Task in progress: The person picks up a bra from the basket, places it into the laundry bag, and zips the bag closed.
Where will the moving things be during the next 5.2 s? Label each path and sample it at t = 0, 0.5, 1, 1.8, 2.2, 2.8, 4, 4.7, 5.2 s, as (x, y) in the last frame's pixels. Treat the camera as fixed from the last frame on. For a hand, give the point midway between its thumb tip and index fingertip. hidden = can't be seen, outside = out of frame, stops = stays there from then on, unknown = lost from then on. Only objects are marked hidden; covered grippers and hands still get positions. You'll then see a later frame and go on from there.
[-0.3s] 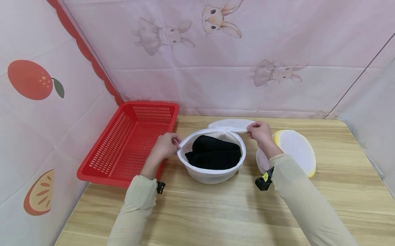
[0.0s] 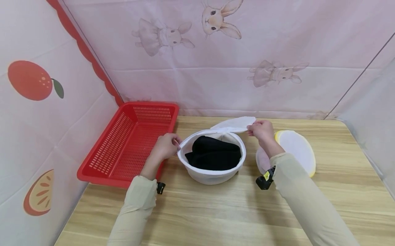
white mesh laundry bag: (212, 157) (213, 158) (213, 158) (216, 157) (216, 156) (216, 151) (216, 156) (216, 158) (217, 165)
left hand: (178, 146) (178, 146) (178, 146) (181, 146) (181, 144) (183, 143) (186, 152) (189, 150) (190, 154)
right hand: (246, 126) (246, 122) (245, 117) (242, 117) (242, 120) (243, 137) (235, 140) (234, 137) (228, 137)

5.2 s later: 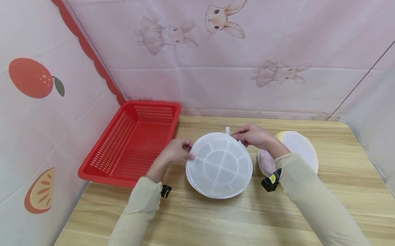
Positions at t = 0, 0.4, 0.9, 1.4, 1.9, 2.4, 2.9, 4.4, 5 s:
white mesh laundry bag: (219, 165) (218, 164) (219, 165) (217, 163) (216, 163) (213, 161) (214, 162) (216, 155) (221, 157)
left hand: (192, 154) (191, 153) (196, 143) (202, 138) (198, 140) (192, 139) (203, 134) (197, 127) (205, 128)
right hand: (230, 137) (233, 140) (235, 141) (234, 137) (235, 136) (239, 141) (237, 136) (242, 132) (240, 126)

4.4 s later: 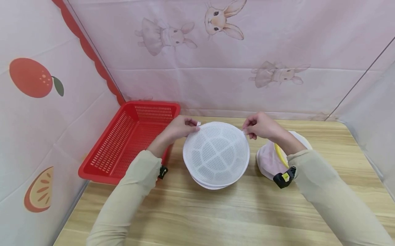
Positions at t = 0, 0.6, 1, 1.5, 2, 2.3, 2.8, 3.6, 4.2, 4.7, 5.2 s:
white mesh laundry bag: (216, 155) (220, 157) (225, 162) (226, 163) (221, 159) (223, 157) (227, 159) (221, 154) (226, 157) (225, 154) (227, 157)
left hand: (197, 127) (204, 128) (205, 136) (205, 139) (196, 137) (199, 135) (212, 130) (196, 128) (215, 128) (206, 126) (202, 131)
right hand: (241, 132) (239, 126) (237, 127) (237, 128) (244, 131) (241, 126) (233, 121) (245, 126) (231, 122) (242, 123) (243, 126)

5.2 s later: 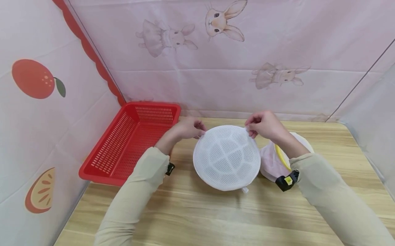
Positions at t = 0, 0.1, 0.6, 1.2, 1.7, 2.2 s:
white mesh laundry bag: (226, 158) (228, 160) (230, 161) (230, 163) (233, 163) (233, 159)
left hand: (202, 132) (206, 131) (219, 132) (207, 137) (220, 133) (213, 131)
right hand: (243, 127) (241, 127) (234, 127) (244, 128) (234, 125) (249, 126)

